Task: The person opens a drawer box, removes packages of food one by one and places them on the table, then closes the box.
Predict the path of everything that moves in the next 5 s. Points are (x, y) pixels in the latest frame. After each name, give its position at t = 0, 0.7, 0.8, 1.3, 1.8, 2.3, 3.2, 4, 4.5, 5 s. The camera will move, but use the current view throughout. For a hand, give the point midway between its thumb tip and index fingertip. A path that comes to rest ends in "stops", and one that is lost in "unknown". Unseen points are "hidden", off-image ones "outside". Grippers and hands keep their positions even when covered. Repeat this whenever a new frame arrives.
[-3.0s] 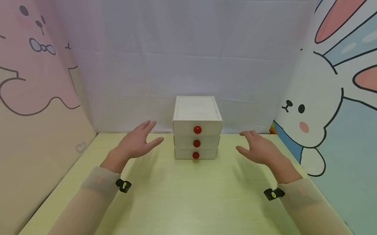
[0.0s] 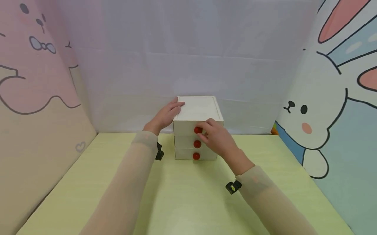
white top drawer with red knob: (198, 129) (198, 129) (198, 130) (198, 130) (198, 129) (198, 130) (198, 133) (199, 136) (199, 139) (199, 142)
right hand: (196, 132) (196, 132) (196, 132) (196, 133) (196, 133) (196, 133) (196, 136) (196, 141) (197, 144) (196, 148)

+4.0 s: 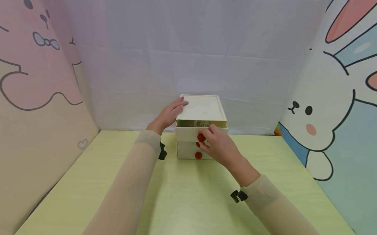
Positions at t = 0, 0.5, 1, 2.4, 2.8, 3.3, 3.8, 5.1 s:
white top drawer with red knob: (201, 135) (202, 138) (202, 142) (202, 145) stops
right hand: (199, 140) (200, 144) (199, 148) (199, 153) (200, 154) (200, 156) (200, 157) (203, 131)

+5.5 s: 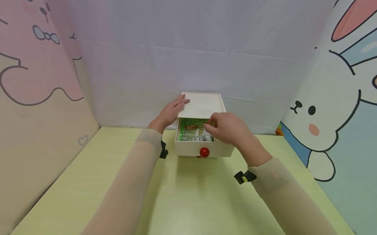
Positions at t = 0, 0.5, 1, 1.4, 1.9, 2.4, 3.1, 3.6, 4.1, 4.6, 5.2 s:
green food packet: (196, 131) (196, 131) (195, 130) (194, 130) (195, 129) (196, 127) (209, 122) (223, 112) (244, 100) (255, 105) (256, 119)
right hand: (207, 127) (203, 136) (203, 137) (202, 140) (205, 135) (210, 126) (223, 117) (243, 106) (263, 98) (269, 107) (262, 124)

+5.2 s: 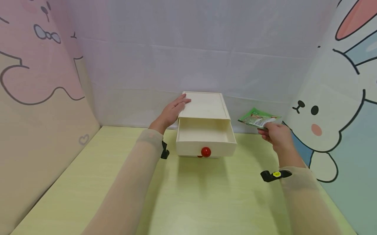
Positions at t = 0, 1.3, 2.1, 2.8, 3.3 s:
green food packet: (259, 119) (252, 140) stops
right hand: (264, 124) (254, 144) (254, 144) (249, 125) (238, 125)

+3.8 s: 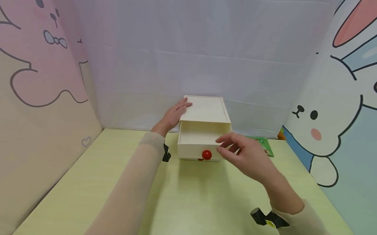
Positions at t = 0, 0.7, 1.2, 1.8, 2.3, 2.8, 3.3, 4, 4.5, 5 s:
white top drawer with red knob: (207, 149) (207, 149) (206, 149) (205, 146) (205, 145) (205, 142) (205, 138) (205, 134) (205, 132) (205, 131)
right hand: (216, 148) (206, 158) (204, 157) (203, 155) (203, 152) (202, 148) (202, 143) (202, 138) (202, 135) (202, 133)

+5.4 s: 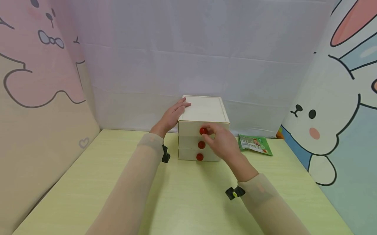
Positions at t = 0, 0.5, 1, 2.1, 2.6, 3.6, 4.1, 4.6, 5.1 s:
right hand: (201, 131) (201, 131) (201, 131) (207, 138) (205, 143) (199, 146) stops

